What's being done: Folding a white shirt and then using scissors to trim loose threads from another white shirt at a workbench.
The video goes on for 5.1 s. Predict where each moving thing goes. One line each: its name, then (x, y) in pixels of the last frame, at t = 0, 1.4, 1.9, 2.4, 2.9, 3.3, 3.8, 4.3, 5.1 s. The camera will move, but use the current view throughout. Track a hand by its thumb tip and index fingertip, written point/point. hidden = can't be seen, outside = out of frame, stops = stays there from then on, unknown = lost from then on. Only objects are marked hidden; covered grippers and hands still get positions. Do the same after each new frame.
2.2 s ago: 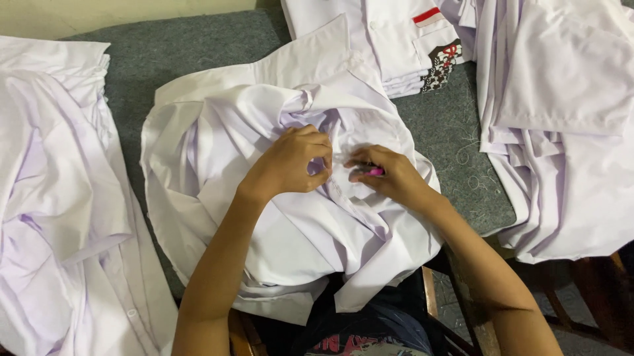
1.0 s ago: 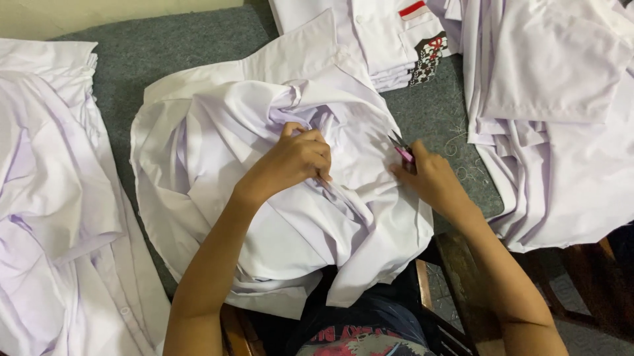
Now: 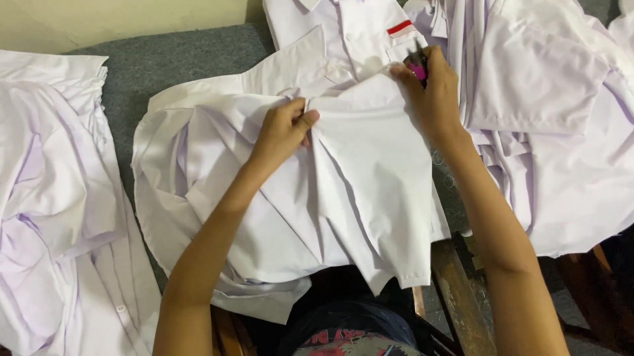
white shirt: (292, 178) (281, 186) (283, 187) (283, 188) (280, 177) (279, 172) (280, 171) (269, 170) (279, 172)
pink and black thread snips: (417, 65) (391, 141) (454, 122) (374, 151) (399, 136) (392, 139) (421, 133) (408, 167) (527, 107)
left hand: (320, 110)/(300, 126) (326, 140)/(331, 141) (322, 138)/(327, 138) (321, 153)/(342, 129) (286, 114)/(298, 115) (264, 107)/(281, 105) (254, 109)/(271, 100) (216, 82)/(217, 62) (209, 171)/(203, 162)
right hand: (393, 64)/(416, 74) (359, 146)/(382, 151) (419, 115)/(443, 123) (354, 172)/(369, 160) (365, 163)/(392, 155) (355, 159)/(363, 154) (388, 136)/(399, 135) (392, 188)/(405, 180) (481, 110)/(506, 116)

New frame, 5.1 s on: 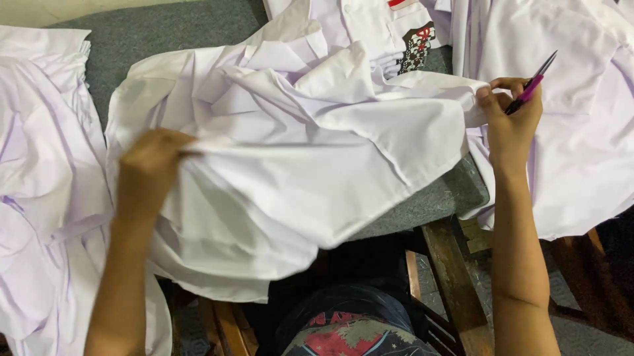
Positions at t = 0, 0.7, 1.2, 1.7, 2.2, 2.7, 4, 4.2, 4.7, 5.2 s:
white shirt: (272, 153) (261, 141) (254, 144) stops
pink and black thread snips: (532, 85) (502, 104) (366, 208) (351, 225) (360, 235) (379, 172) (348, 194) (348, 195) (347, 196) (379, 179)
left hand: (199, 152)/(192, 142) (194, 130)/(214, 121) (303, 200)/(312, 194) (301, 211)/(310, 202) (310, 215)/(309, 206) (323, 191)/(315, 191) (325, 188)/(317, 186) (325, 188)/(317, 185) (326, 188)/(317, 185) (326, 192)/(322, 190)
right hand: (484, 89)/(510, 95) (473, 100)/(495, 92) (352, 213)/(359, 201) (337, 225)/(342, 213) (343, 224)/(355, 221) (376, 181)/(377, 162) (342, 203)/(349, 197) (340, 201)/(348, 196) (340, 201)/(348, 197) (368, 186)/(379, 178)

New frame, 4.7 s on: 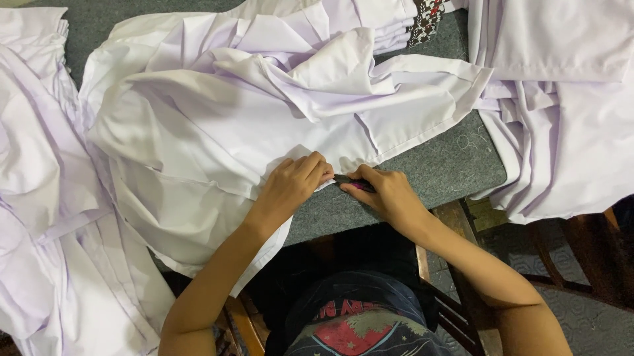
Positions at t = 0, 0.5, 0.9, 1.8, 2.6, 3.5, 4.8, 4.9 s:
pink and black thread snips: (354, 182) (388, 163) (393, 156) (389, 163) (391, 167) (380, 172) (431, 143) (476, 127)
left hand: (330, 174)/(321, 172) (331, 179)/(327, 177) (340, 202)/(350, 170) (350, 176)/(347, 174) (350, 174)/(346, 168) (351, 161)/(340, 160) (357, 171)/(345, 166) (368, 189)/(361, 180)
right hand: (347, 188)/(354, 183) (376, 171)/(387, 161) (378, 163)/(389, 153) (378, 173)/(387, 160) (379, 175)/(389, 167) (367, 178)/(379, 173) (408, 150)/(422, 141) (448, 131)/(467, 125)

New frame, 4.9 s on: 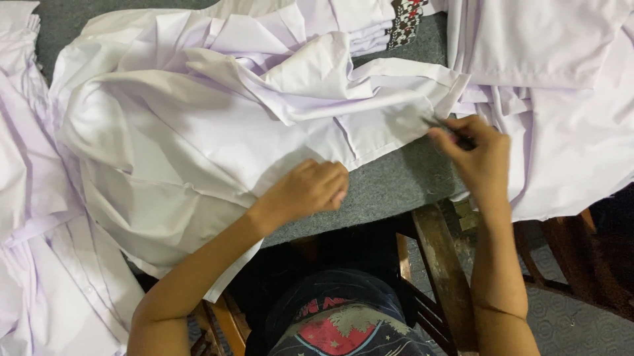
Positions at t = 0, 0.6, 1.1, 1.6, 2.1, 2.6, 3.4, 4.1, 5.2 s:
white shirt: (228, 125) (226, 123) (228, 124) (226, 123) (226, 121) (227, 120) (228, 119) (230, 120) (238, 135)
pink and black thread snips: (451, 133) (444, 123) (447, 124) (446, 125) (447, 126) (451, 138) (444, 140) (465, 129) (303, 180)
left hand: (345, 192)/(340, 183) (396, 154)/(409, 133) (403, 154)/(410, 136) (413, 143)/(410, 129) (413, 128)/(405, 126) (418, 123)/(409, 120) (421, 120)/(412, 119) (424, 152)/(419, 150) (258, 195)/(262, 189)
right hand: (424, 135)/(442, 130) (440, 123)/(445, 122) (427, 130)/(447, 115) (427, 131)/(447, 117) (435, 126)/(448, 116) (435, 141)/(446, 132) (430, 142)/(440, 138) (450, 125)/(464, 120) (298, 191)/(298, 179)

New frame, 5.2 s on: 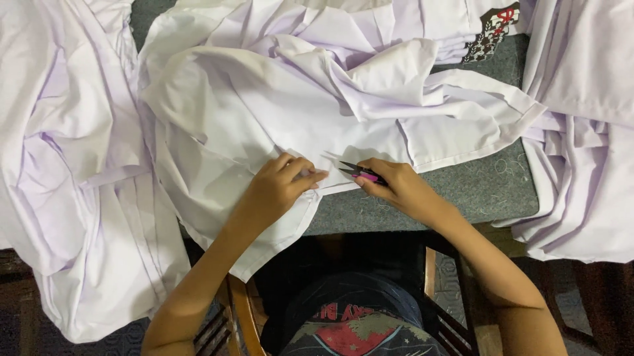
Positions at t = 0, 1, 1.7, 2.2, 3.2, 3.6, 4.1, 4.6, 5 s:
white shirt: (302, 121) (299, 119) (299, 120) (299, 120) (299, 119) (299, 122) (301, 122) (298, 111) (296, 109)
pink and black thread snips: (363, 174) (346, 197) (345, 196) (348, 190) (354, 195) (352, 185) (363, 185) (416, 129) (434, 132)
left hand: (315, 181)/(320, 176) (320, 186)/(318, 184) (321, 187)/(319, 185) (317, 181)/(314, 183) (303, 196)/(303, 191) (296, 198)/(296, 190) (302, 199)/(299, 196) (285, 212)/(282, 216) (287, 203)/(283, 205)
right hand: (356, 183)/(356, 173) (340, 207)/(347, 197) (338, 204)/(346, 198) (341, 202)/(347, 192) (347, 212)/(347, 184) (349, 199)/(350, 179) (361, 188)/(363, 179) (419, 134)/(420, 122) (424, 128)/(432, 110)

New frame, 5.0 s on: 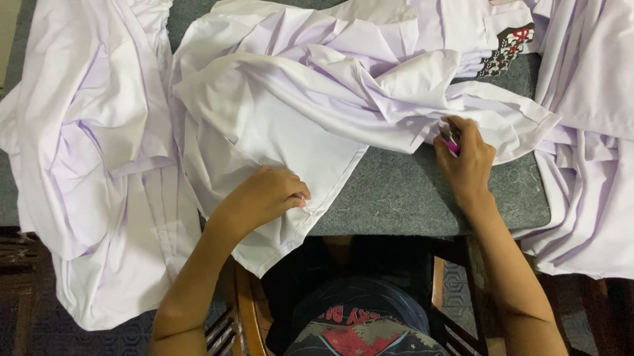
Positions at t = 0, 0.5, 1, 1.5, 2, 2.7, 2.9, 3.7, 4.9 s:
pink and black thread snips: (450, 139) (423, 155) (408, 161) (407, 164) (382, 175) (377, 180) (377, 178) (380, 178) (385, 177)
left hand: (305, 200)/(301, 202) (342, 186)/(341, 169) (292, 196)/(307, 202) (347, 180)/(344, 169) (352, 176)/(345, 170) (347, 174)/(343, 170) stops
right hand: (440, 135)/(448, 118) (418, 153)/(416, 143) (412, 167)/(403, 156) (401, 173)/(393, 159) (382, 187)/(385, 172) (372, 188)/(372, 177) (373, 188)/(374, 177) (370, 189)/(370, 178) (375, 188)/(375, 176)

